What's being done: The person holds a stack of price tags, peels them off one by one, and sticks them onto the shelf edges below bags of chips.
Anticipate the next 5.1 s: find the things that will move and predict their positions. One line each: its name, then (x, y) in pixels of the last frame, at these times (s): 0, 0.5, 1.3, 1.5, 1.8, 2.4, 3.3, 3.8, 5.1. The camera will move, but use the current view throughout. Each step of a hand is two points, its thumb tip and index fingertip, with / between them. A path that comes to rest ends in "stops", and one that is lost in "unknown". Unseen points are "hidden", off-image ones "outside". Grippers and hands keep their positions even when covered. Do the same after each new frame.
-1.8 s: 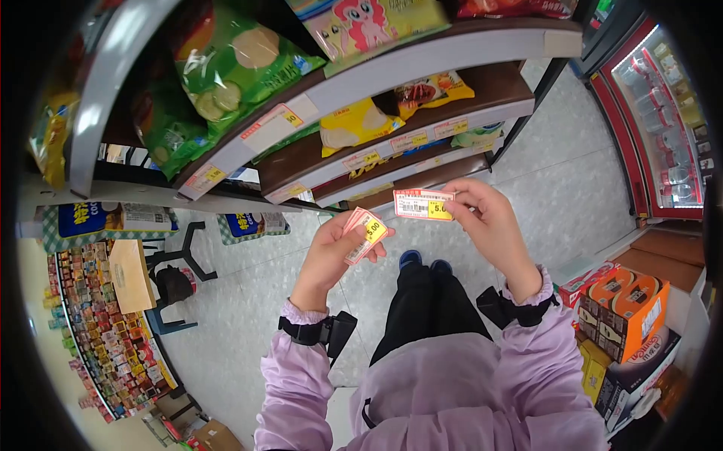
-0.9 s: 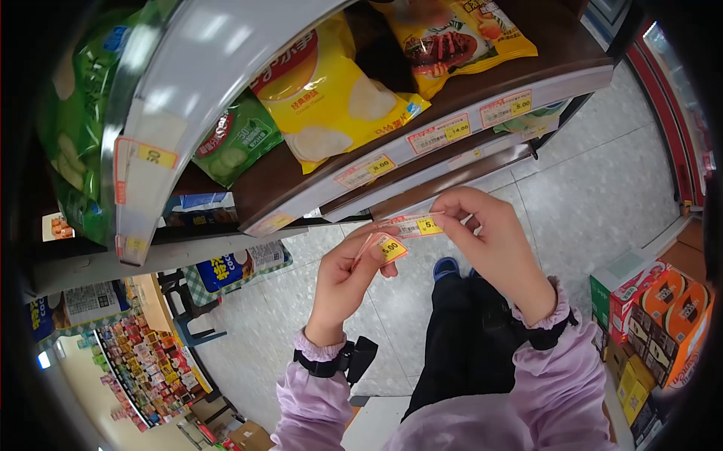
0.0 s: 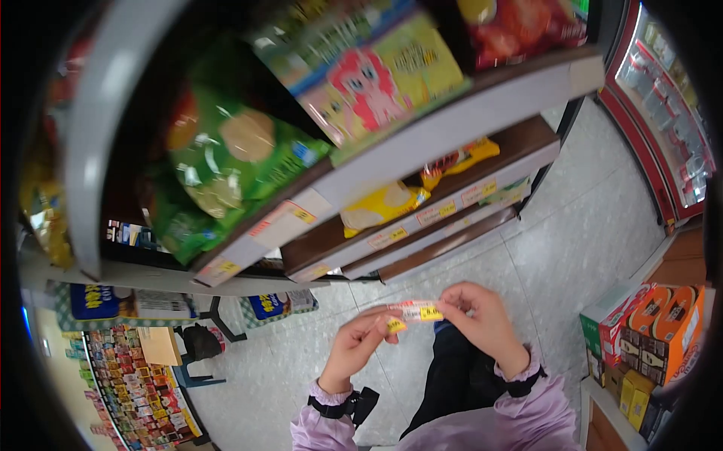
stack of red and white price tags: (393, 325) (381, 398) outside (274, 446) (216, 402) (95, 333) (114, 309) (111, 311) (59, 282)
5.00 price tag: (416, 311) (420, 386) (379, 438) (354, 425) (268, 397) (54, 265) (58, 267) (57, 265) (54, 275)
left hand: (385, 325)/(399, 315) (368, 403)/(392, 384) outside/(336, 449) (262, 445)/(282, 439) (208, 407)/(220, 390) (105, 343)/(89, 329) (127, 324)/(110, 307) (123, 325)/(108, 309) (75, 303)/(55, 281)
right hand: (441, 309)/(442, 303) (450, 380)/(449, 365) outside/(408, 428) (384, 442)/(390, 417) (285, 417)/(288, 389) (47, 260)/(42, 253) (50, 257)/(46, 253) (48, 255)/(48, 250) (48, 274)/(46, 264)

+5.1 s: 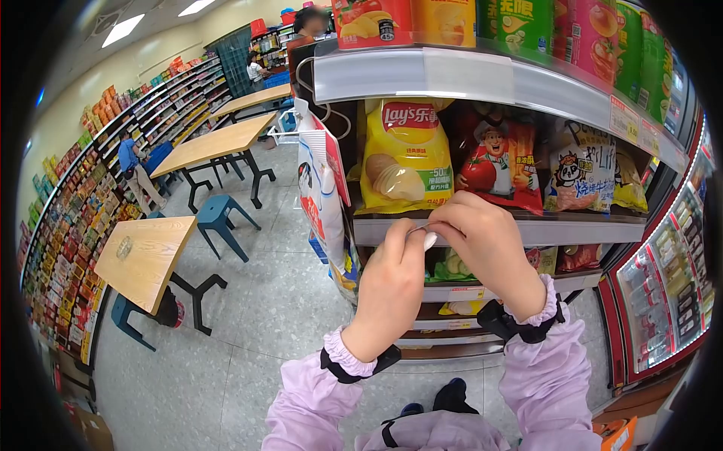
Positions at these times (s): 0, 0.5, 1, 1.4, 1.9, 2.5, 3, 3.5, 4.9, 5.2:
stack of red and white price tags: (429, 240) (435, 232) (439, 225) (435, 224) (427, 249) hidden hidden hidden hidden (442, 278)
5.00 price tag: (419, 228) (434, 218) (439, 218) (435, 219) (422, 222) (405, 227) (401, 232) stops
left hand: (414, 260)/(419, 233) (418, 247)/(428, 227) (422, 241)/(433, 223) (414, 242)/(427, 220) (407, 264)/(417, 246) (400, 273)/(405, 258) (402, 277)/(403, 265) (398, 276)/(398, 266) (395, 285)/(395, 276) (426, 290)/(432, 274)
right hand: (438, 230)/(440, 223) (467, 233)/(463, 226) (461, 234)/(463, 228) (459, 227)/(465, 215) (451, 225)/(449, 217) (440, 232)/(438, 223) (436, 235)/(436, 225) (429, 242)/(423, 223) (442, 264)/(422, 221) (460, 279)/(459, 257)

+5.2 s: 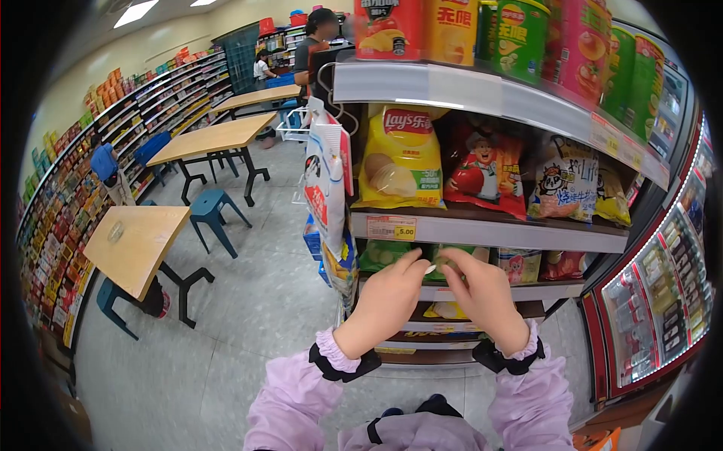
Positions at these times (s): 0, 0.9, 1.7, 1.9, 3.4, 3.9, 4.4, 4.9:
stack of red and white price tags: (430, 269) (488, 294) (520, 300) (528, 306) (549, 343) (533, 337) (502, 309) (503, 251)
5.00 price tag: hidden (492, 305) (524, 308) (533, 314) (549, 346) (536, 336) (532, 295) (515, 238)
left hand: (415, 280)/(421, 265) (491, 308)/(497, 286) (527, 310)/(527, 296) (536, 315)/(535, 302) (555, 355)/(560, 333) (535, 333)/(533, 328) (503, 303)/(504, 299) (499, 248)/(503, 248)
right hand: (447, 271)/(447, 250) (506, 296)/(501, 298) (536, 299)/(532, 301) (544, 306)/(539, 307) (559, 342)/(554, 338) (550, 329)/(545, 327) (551, 289)/(548, 286) (538, 236)/(539, 233)

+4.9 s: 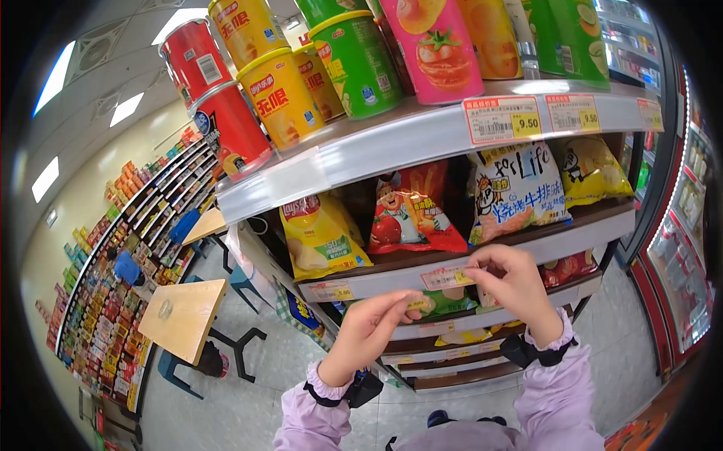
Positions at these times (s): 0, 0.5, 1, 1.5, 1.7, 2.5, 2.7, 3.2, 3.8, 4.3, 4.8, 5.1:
stack of red and white price tags: (415, 303) (419, 278) (409, 276) (415, 278) (415, 284) (412, 306) (411, 305) (448, 319) (520, 318) (547, 325) (559, 320) (568, 316)
5.00 price tag: (447, 277) (438, 267) (426, 262) (429, 270) (427, 270) (419, 278) stops
8.00 price tag: hidden hidden hidden hidden hidden hidden hidden hidden (530, 326) (557, 331) (568, 325) (577, 323)
left hand: (402, 303)/(419, 298) (408, 286)/(425, 271) (393, 286)/(412, 266) (400, 290)/(419, 272) (400, 292)/(419, 274) (390, 316)/(409, 297) (389, 319)/(405, 298) (449, 318)/(451, 285) (523, 332)/(529, 301) (550, 342)/(557, 307) (563, 337)/(567, 305) (573, 332)/(574, 304)
right hand: (469, 272)/(472, 267) (455, 264)/(451, 256) (452, 280)/(454, 267) (452, 276)/(454, 269) (448, 266)/(446, 257) (449, 282)/(444, 271) (454, 282)/(449, 269) (459, 326)/(462, 316) (538, 316)/(541, 314) (563, 320)/(561, 318) (580, 316)/(574, 318) (588, 313)/(582, 315)

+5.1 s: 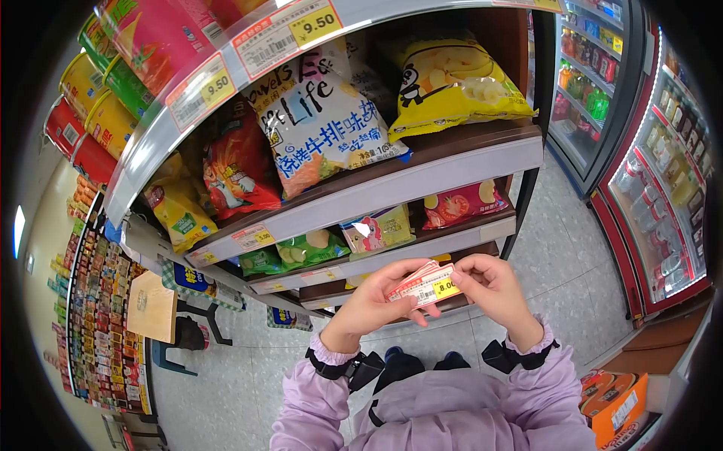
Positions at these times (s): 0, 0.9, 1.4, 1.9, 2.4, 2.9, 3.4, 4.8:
stack of red and white price tags: (415, 280) (424, 277) (433, 279) (435, 279) (428, 295) (387, 305) (351, 322) (353, 327)
8.00 price tag: (434, 289) (440, 283) (445, 284) (443, 285) (433, 299) (395, 311) (354, 327) (369, 332)
left hand: (419, 302)/(430, 263) (428, 295)/(440, 261) (438, 293)/(453, 263) (435, 287)/(452, 263) (412, 314)/(445, 278) (389, 313)/(406, 292) (350, 325)/(366, 314) (356, 331)/(369, 320)
right hand: (453, 276)/(449, 276) (459, 271)/(455, 271) (456, 278)/(456, 275) (455, 278)/(454, 276) (446, 289)/(446, 288) (406, 306)/(409, 304) (363, 324)/(368, 321) (383, 326)/(381, 324)

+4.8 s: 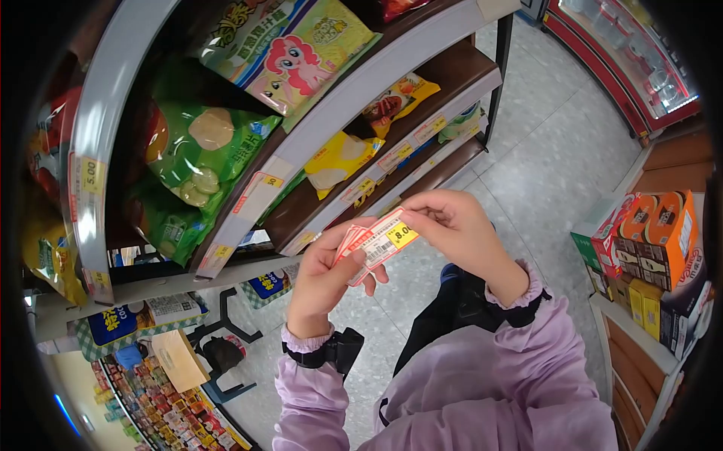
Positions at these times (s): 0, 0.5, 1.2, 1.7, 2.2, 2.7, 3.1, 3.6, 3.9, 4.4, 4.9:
stack of red and white price tags: (356, 247) (320, 283) (320, 304) (338, 284) (379, 246) (395, 231) (383, 228) (386, 219) (377, 218) hidden hidden
8.00 price tag: (386, 240) (351, 281) (347, 303) (365, 284) (399, 245) (409, 230) (415, 214) (386, 211) (382, 203) stops
left hand: (364, 252)/(375, 220) (327, 293)/(336, 258) (326, 314)/(336, 281) (342, 290)/(351, 259) (380, 250)/(385, 228) (395, 230)/(398, 218) (382, 221)/(388, 218) (381, 223)/(385, 216) (371, 222)/(375, 211) stops
right hand: (404, 218)/(398, 216) (370, 264)/(367, 256) (365, 296)/(365, 280) (383, 281)/(384, 270) (413, 244)/(412, 227) (421, 223)/(423, 221) (421, 210)/(422, 210) (393, 206)/(391, 204) (403, 202)/(394, 194) stops

